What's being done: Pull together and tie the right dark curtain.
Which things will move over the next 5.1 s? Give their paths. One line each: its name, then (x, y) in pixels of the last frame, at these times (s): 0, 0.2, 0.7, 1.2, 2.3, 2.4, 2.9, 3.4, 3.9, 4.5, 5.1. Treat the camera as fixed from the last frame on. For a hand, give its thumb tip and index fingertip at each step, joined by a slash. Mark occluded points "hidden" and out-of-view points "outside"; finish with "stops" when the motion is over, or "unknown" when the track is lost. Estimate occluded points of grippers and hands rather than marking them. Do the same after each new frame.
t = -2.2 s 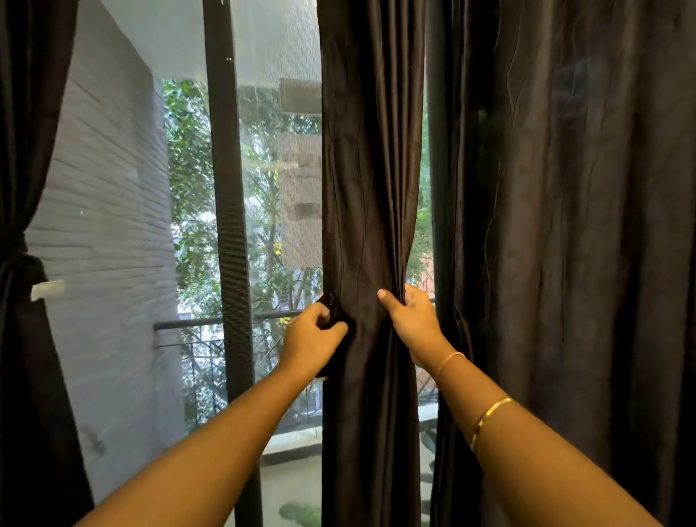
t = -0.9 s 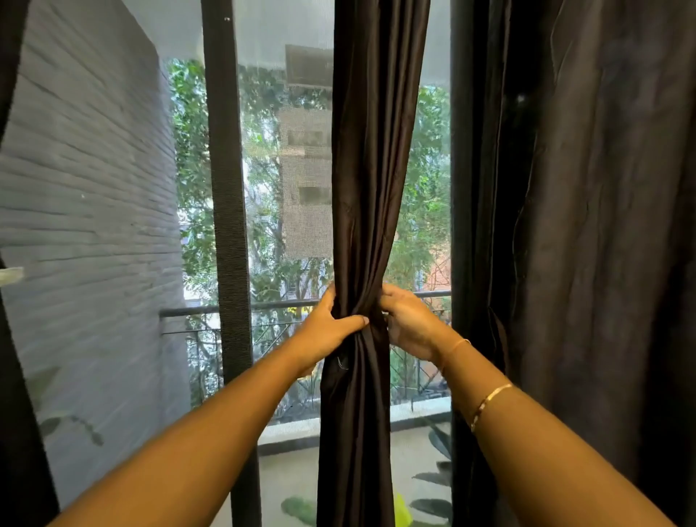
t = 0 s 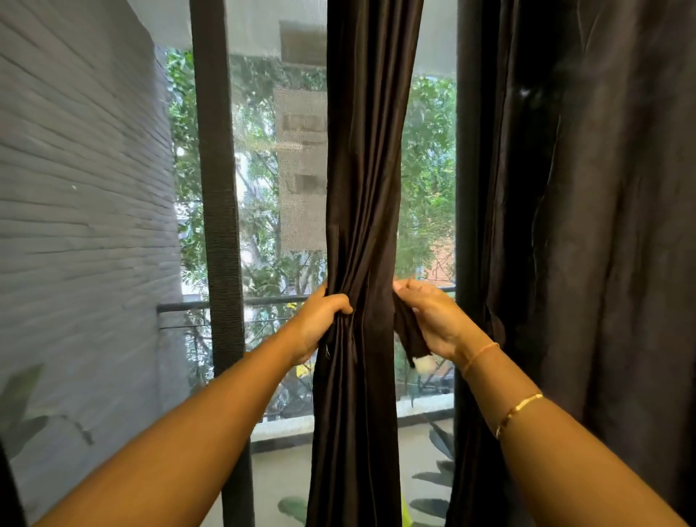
dark brown curtain: (361, 250) (362, 249) (350, 256) (346, 252) (372, 254) (372, 254) (359, 250) (362, 237) (358, 238) (352, 242) (340, 235)
dark fabric curtain tie: (409, 326) (416, 326) (380, 327) (368, 325) (365, 311) (372, 315) (383, 303) (384, 292) (380, 309) (369, 301) (358, 293)
left hand: (346, 311)/(359, 289) (358, 305)/(354, 277) (352, 304)/(337, 289) (340, 300)/(349, 313) (388, 353)/(388, 326) (392, 343)/(390, 325) (362, 314)/(356, 304) (370, 298)/(369, 291) (363, 316)/(361, 297) (343, 301)/(350, 286) (326, 287)/(328, 291)
right hand: (390, 286)/(383, 290) (388, 297)/(388, 292) (357, 303)/(361, 299) (345, 302)/(350, 297) (352, 308)/(367, 315) (364, 298)/(371, 304) (373, 302)/(368, 299) (372, 293)/(369, 286) (380, 315)/(362, 299) (377, 285)/(358, 284) (353, 272)/(334, 272)

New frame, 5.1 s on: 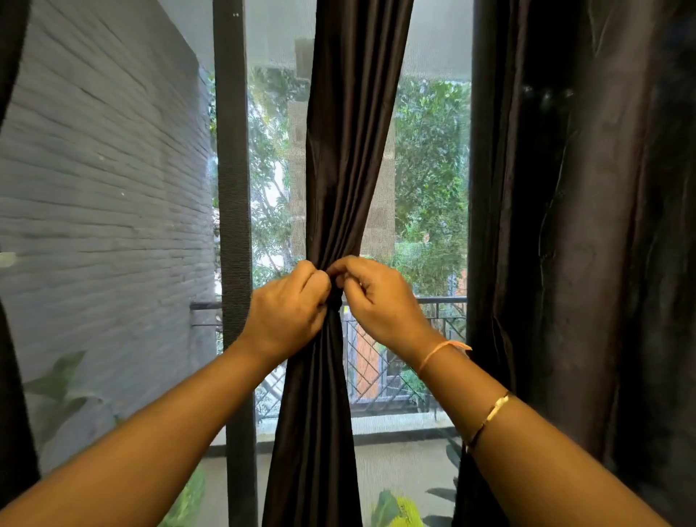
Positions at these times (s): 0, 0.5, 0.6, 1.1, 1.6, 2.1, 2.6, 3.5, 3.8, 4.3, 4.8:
dark brown curtain: (334, 239) (347, 237) (345, 240) (356, 244) (370, 249) (366, 246) (365, 249) (391, 187) stops
dark fabric curtain tie: (335, 293) (335, 290) (338, 291) (351, 292) (359, 300) (354, 307) (378, 301) (359, 314) stops
dark brown curtain: (593, 255) (593, 255) (593, 255) (593, 255) (593, 255) (593, 255) (593, 255) (593, 255) outside outside outside
left hand: (317, 288)/(318, 291) (328, 297)/(319, 276) (328, 300)/(326, 276) (335, 296)/(328, 292) (331, 314)/(321, 310) (326, 322)/(317, 318) (342, 332)/(349, 284) (541, 247)/(548, 174) (563, 244)/(571, 179) (566, 250)/(572, 255) (512, 268)/(478, 236)
right hand: (345, 275)/(328, 274) (340, 285)/(343, 282) (345, 286)/(352, 288) (367, 284)/(372, 294) (383, 297)/(398, 297) (382, 309)/(393, 312) (371, 312)/(372, 301) (631, 243)/(627, 223) (617, 239)/(670, 193) (564, 264)/(556, 261) (493, 263)/(495, 262)

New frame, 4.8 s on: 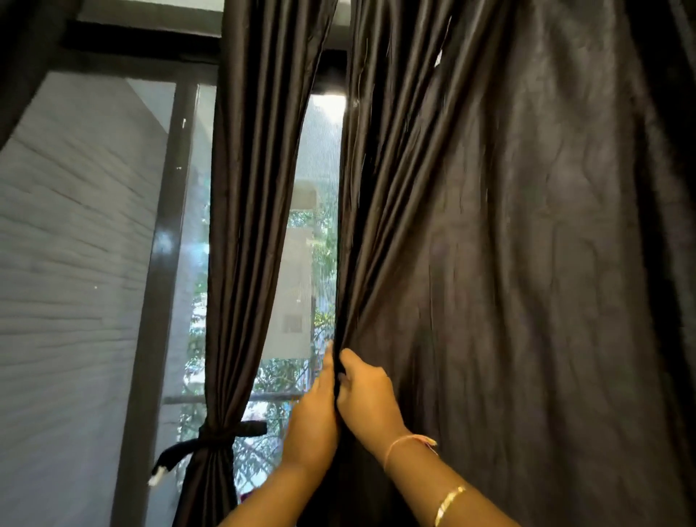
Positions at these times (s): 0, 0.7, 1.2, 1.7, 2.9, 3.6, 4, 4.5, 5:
dark brown curtain: (489, 283) (591, 212) (633, 225) (574, 298) (617, 345) (629, 352) (584, 344) (615, 349) (637, 329)
left hand: (357, 383)/(340, 350) (495, 368)/(496, 343) (591, 372)/(574, 339) (464, 395)/(462, 365) (486, 417)/(483, 393) (500, 429)/(493, 387) (420, 435)/(408, 400) (476, 429)/(475, 414) (537, 421)/(531, 426)
right hand: (345, 378)/(339, 379) (503, 329)/(503, 333) (578, 332)/(581, 345) (478, 405)/(484, 403) (509, 478)/(482, 451) (542, 433)/(537, 423) (442, 432)/(425, 408) (484, 433)/(481, 426) (524, 452)/(533, 448)

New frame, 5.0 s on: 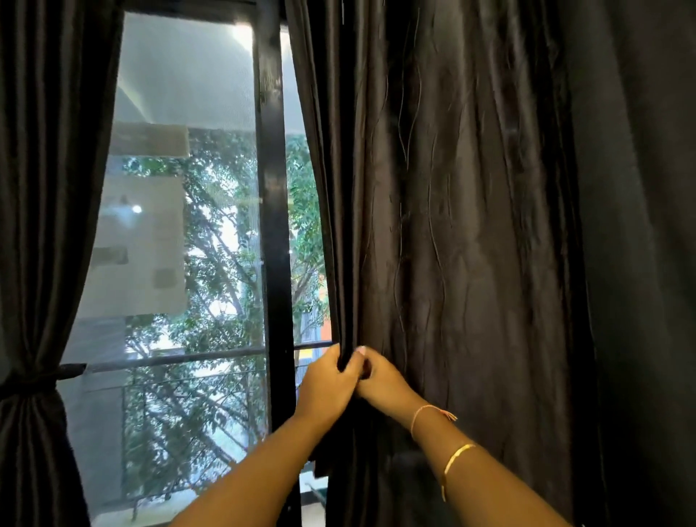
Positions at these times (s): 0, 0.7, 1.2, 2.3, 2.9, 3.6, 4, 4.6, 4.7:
dark brown curtain: (451, 261) (439, 190) (454, 180) (373, 244) (375, 267) (375, 247) (372, 251) (368, 272) (375, 273)
left hand: (358, 349)/(358, 354) (383, 349)/(373, 315) (369, 347)/(350, 299) (317, 369)/(317, 307) (336, 341)/(325, 328) (326, 367)/(314, 330) (321, 362)/(314, 329) (327, 363)/(315, 330) (334, 364)/(318, 330)
right hand: (349, 377)/(351, 372) (464, 279)/(492, 231) (431, 293)/(431, 283) (331, 370)/(334, 363) (326, 395)/(328, 397) (421, 325)/(460, 288) (395, 334)/(403, 322) (383, 347)/(382, 335) (400, 334)/(410, 332)

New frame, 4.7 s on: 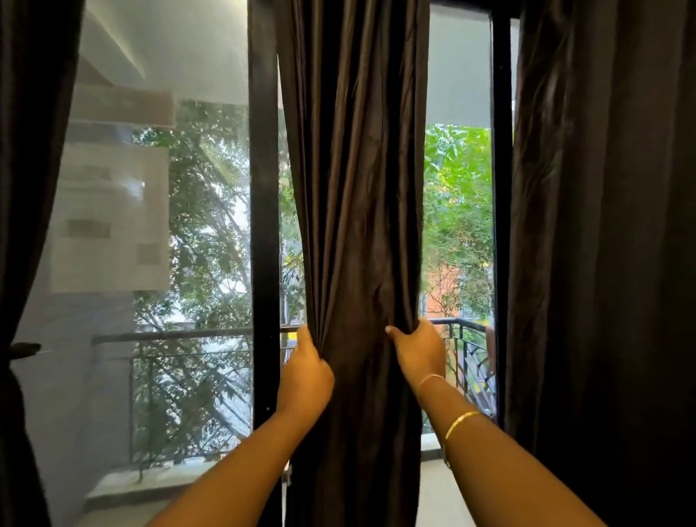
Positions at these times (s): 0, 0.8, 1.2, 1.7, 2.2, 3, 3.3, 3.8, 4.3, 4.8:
dark brown curtain: (362, 261) (354, 275) (338, 285) (338, 297) (347, 295) (338, 292) (340, 299) (338, 294) (336, 293) (343, 298)
dark fabric curtain tie: hidden hidden hidden hidden (328, 371) (307, 365) (324, 376) (304, 383) (305, 367) (303, 372)
left hand: (311, 357)/(296, 319) (325, 361)/(323, 330) (327, 348)/(319, 339) (325, 357)/(326, 373) (351, 380)/(351, 358) (327, 377)/(292, 360) (314, 377)/(308, 390) (359, 393)/(339, 380) (353, 381)/(334, 378) (335, 386)/(321, 377)
right hand: (386, 328)/(398, 326) (356, 395)/(359, 386) (326, 398)/(327, 388) (330, 412)/(321, 385) (337, 339)/(353, 362) (338, 336)/(359, 358) (340, 336)/(364, 354) (333, 337)/(357, 354) (329, 340)/(357, 359) (362, 322)/(359, 316)

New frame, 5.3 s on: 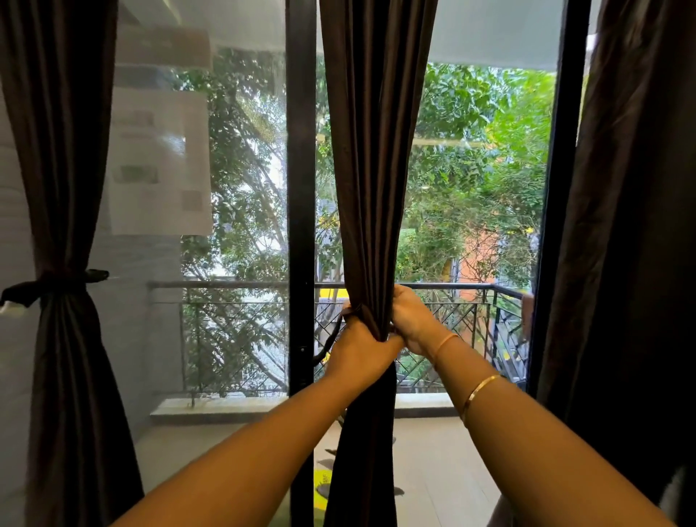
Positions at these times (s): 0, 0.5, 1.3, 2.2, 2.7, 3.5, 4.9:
dark brown curtain: (369, 250) (381, 256) (367, 256) (368, 265) (363, 265) (352, 268) (347, 270)
dark fabric curtain tie: (346, 319) (350, 323) (367, 315) (367, 341) (354, 332) (357, 350) (343, 348)
left hand: (399, 333)/(373, 320) (396, 349)/(396, 341) (373, 334)/(363, 341) (367, 330)/(368, 347) (356, 328)/(385, 334) (349, 331)/(360, 337) (355, 344)/(348, 352)
right hand: (365, 300)/(355, 297) (354, 304)/(321, 328) (377, 296)/(400, 327) (372, 346)/(378, 351) (344, 348)/(341, 348) (363, 336)/(358, 333) (343, 333)/(349, 340)

